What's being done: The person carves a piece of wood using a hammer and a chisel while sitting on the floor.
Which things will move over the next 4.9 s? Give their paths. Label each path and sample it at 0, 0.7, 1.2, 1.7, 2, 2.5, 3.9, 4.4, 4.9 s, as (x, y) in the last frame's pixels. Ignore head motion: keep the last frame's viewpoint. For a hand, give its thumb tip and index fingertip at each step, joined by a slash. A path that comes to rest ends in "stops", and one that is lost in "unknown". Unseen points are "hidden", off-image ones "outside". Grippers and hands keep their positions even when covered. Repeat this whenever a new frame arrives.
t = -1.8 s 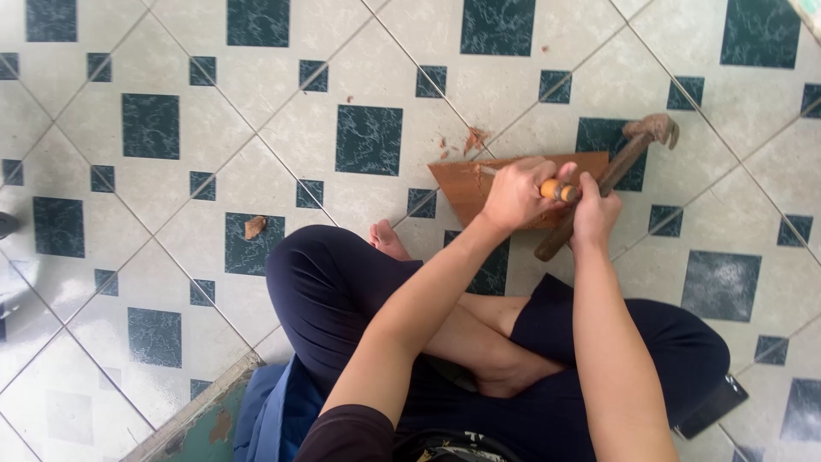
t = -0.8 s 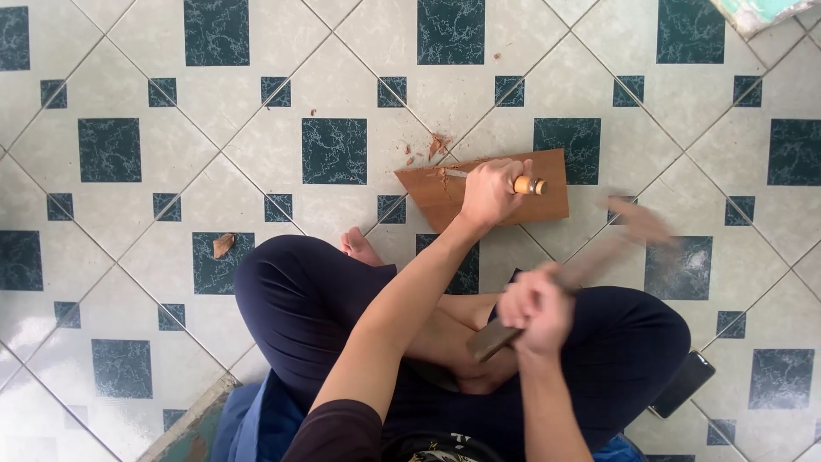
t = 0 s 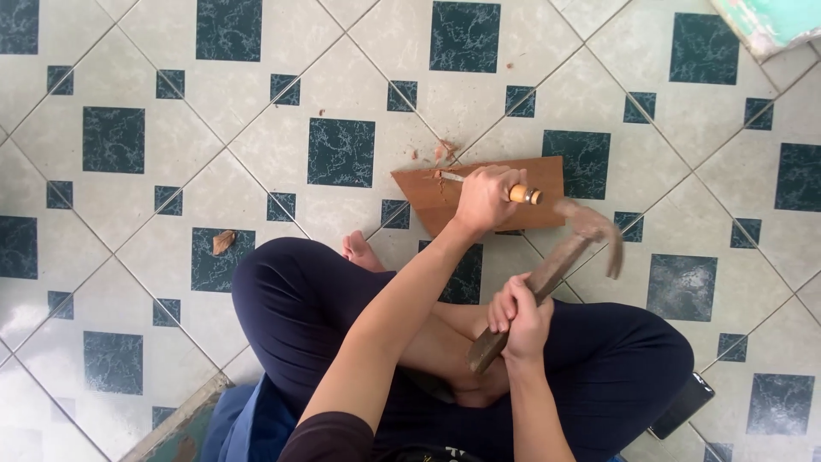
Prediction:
claw hammer with wooden handle: (550, 269) (576, 268) (562, 180) (573, 180) (575, 187) (578, 184) (576, 185) (579, 188) (631, 298)
chisel with orange handle: (491, 186) (489, 189) (501, 198) (453, 157) (504, 203) (436, 155) (441, 158) (481, 176) (503, 190)
reddish-brown wooden board: (485, 196) (485, 196) (502, 201) stops
left hand: (526, 185)/(509, 193) (522, 194)/(505, 195) (527, 206)/(513, 206) (475, 136)/(468, 172) (532, 213)/(520, 210) (443, 122)/(443, 154) (456, 131)/(455, 154) (516, 166)/(495, 186) (530, 186)/(517, 196)
right hand: (516, 278)/(520, 319) (538, 269)/(534, 311) (538, 182)/(538, 195) (552, 181)/(537, 206) (554, 187)/(549, 198) (559, 184)/(544, 205) (556, 186)/(551, 193) (560, 183)/(552, 219) (576, 316)/(577, 315)

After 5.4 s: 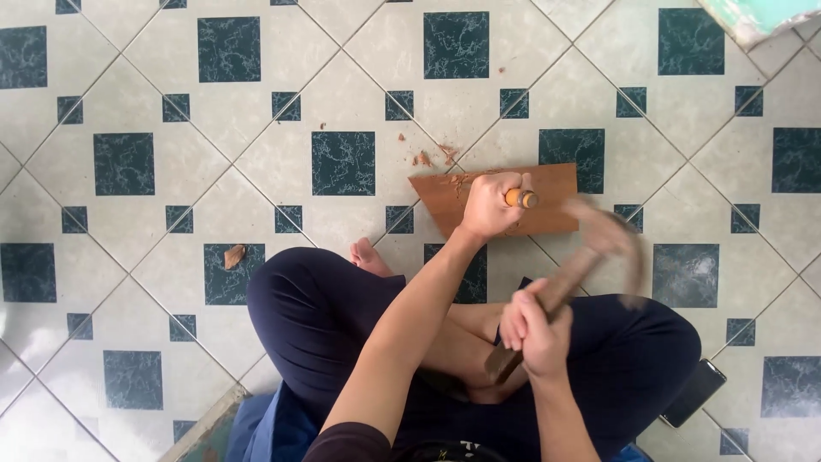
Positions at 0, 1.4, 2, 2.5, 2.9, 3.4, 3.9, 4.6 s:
claw hammer with wooden handle: (564, 282) (550, 297) (584, 267) (556, 181) (557, 177) (560, 179) (559, 182) (593, 207)
chisel with orange handle: (499, 194) (500, 203) (492, 198) (497, 212) (483, 189) (422, 150) (431, 155) (494, 191)
left hand: (521, 198)/(521, 197) (523, 214)/(523, 210) (525, 208)/(509, 206) (522, 227)/(511, 226) (512, 197)/(511, 198) (432, 118)/(427, 151) (454, 129)/(449, 161) (527, 192)/(504, 196)
right hand: (524, 297)/(519, 288) (519, 308)/(518, 312) (544, 268)/(543, 313) (535, 184)/(534, 197) (534, 180)/(528, 205) (538, 178)/(528, 205) (537, 179)/(530, 204) (571, 207)/(573, 239)

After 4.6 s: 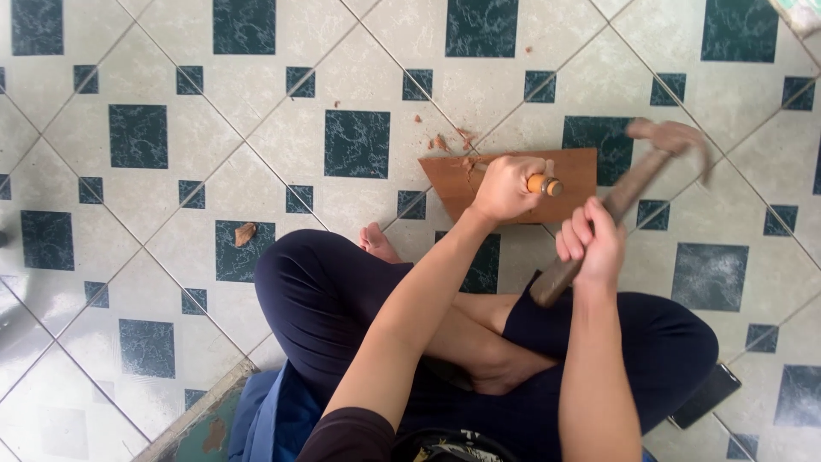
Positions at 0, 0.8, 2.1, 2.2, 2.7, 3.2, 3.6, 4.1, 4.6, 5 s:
claw hammer with wooden handle: (621, 199) (603, 288) (590, 219) (599, 186) (589, 182) (589, 179) (590, 178) (612, 193) stops
chisel with orange handle: (516, 178) (515, 178) (511, 187) (514, 192) (450, 139) (522, 205) (426, 141) (413, 182) (408, 173) (431, 167)
left hand: (550, 181)/(526, 184) (539, 191)/(539, 187) (547, 202)/(525, 198) (547, 206)/(524, 203) (468, 111)/(458, 137) (551, 215)/(533, 221) (440, 103)/(443, 139) (428, 181)/(429, 175) (425, 170)/(426, 154) (452, 165)/(457, 158)
right hand: (597, 198)/(597, 231) (554, 293)/(557, 298) (561, 222)/(559, 263) (573, 189)/(567, 230) (567, 180)/(560, 204) (566, 185)/(564, 201) (569, 182)/(562, 186) (587, 190)/(596, 190) stops

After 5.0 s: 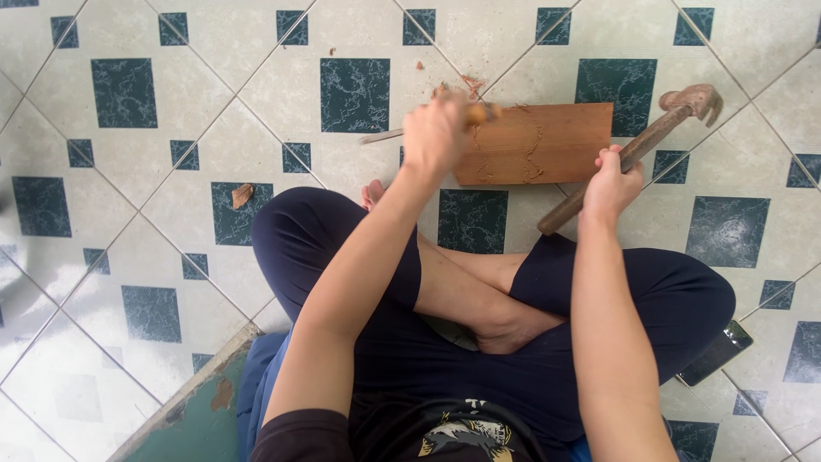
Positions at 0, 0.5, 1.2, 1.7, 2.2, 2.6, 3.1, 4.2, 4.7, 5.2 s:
claw hammer with wooden handle: (632, 153) (620, 149) (630, 176) (699, 316) (587, 255) (580, 265) (703, 310) (628, 142) (629, 137) (628, 132)
chisel with orange handle: (434, 126) (537, 150) (536, 145) (533, 148) (531, 145) (531, 150) (531, 149) (506, 132) (529, 168) (532, 167)
reddish-brown wooden board: (523, 145) (523, 145) (523, 145) (523, 145) (523, 145) (523, 145) (523, 145) (526, 168) (524, 167) (520, 164)
left hand: (457, 123)/(462, 116) (576, 168)/(560, 164) (577, 136)/(550, 155) (561, 164)/(561, 156) (569, 163)/(558, 161) (565, 166)/(555, 163) (561, 168)/(556, 163) (552, 133)/(528, 153) (565, 181)/(544, 186) (567, 162)/(554, 175)
right hand: (606, 149)/(609, 149) (593, 146)/(587, 165) (617, 171)/(602, 192) (634, 297)/(639, 306) (545, 265)/(541, 306) (537, 272)/(539, 288) (643, 287)/(650, 297) (607, 135)/(586, 171) (605, 136)/(589, 167) (605, 129)/(589, 161)

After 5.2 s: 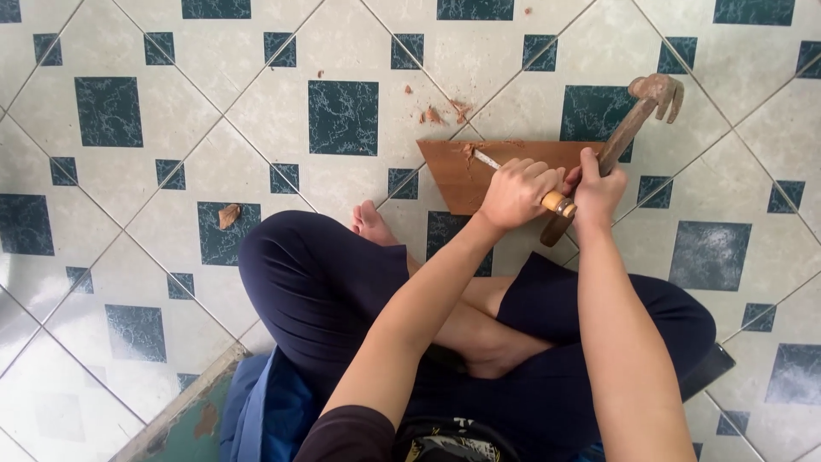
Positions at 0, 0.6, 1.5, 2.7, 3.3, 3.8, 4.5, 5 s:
claw hammer with wooden handle: (613, 150) (613, 148) (631, 310) (594, 280) (560, 282) (555, 285) (570, 282) (679, 310)
right hand: (591, 147)/(576, 177) (591, 146)/(583, 166) (594, 296)/(589, 316) (560, 283)/(566, 318) (530, 282)/(536, 309) (532, 279)/(537, 311) (541, 285)/(541, 290) (629, 299)/(628, 308)

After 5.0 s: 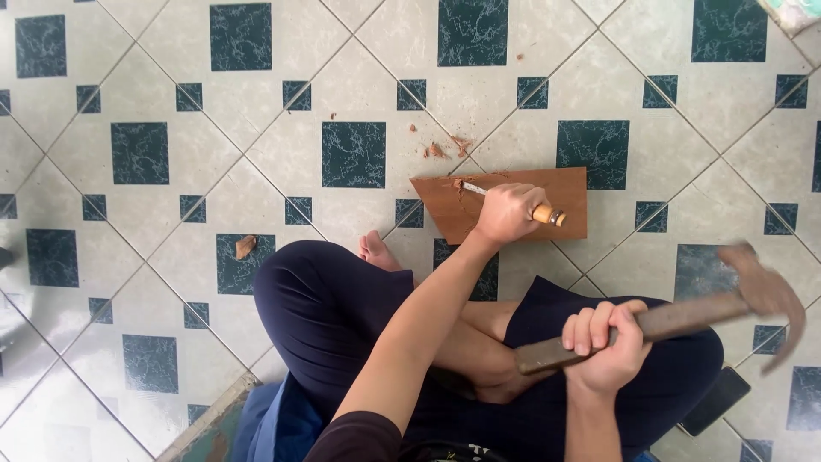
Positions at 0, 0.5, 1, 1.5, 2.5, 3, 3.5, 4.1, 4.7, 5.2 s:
claw hammer with wooden handle: (667, 321) (630, 218) (594, 185) stops
chisel with orange handle: (514, 203) (511, 203) (484, 187) (511, 210) (413, 176) (417, 188) (421, 198) (423, 194) (436, 162) (516, 208)
left hand: (542, 207)/(536, 207) (542, 208)/(530, 208) (516, 187)/(504, 200) (534, 221)/(523, 220) (447, 171)/(435, 163) (472, 178)/(433, 174) (471, 177)/(433, 176) (466, 178)/(433, 174) (476, 161)/(464, 158) (549, 224)/(538, 220)
right hand: (621, 312)/(620, 320) (606, 212)/(601, 237) (572, 181)/(561, 211) (574, 184)/(566, 206) (571, 179)/(560, 206) (573, 179)/(567, 197) (575, 180)/(568, 198) (575, 181)/(571, 196) (577, 177)/(562, 206) (582, 176)/(571, 198)

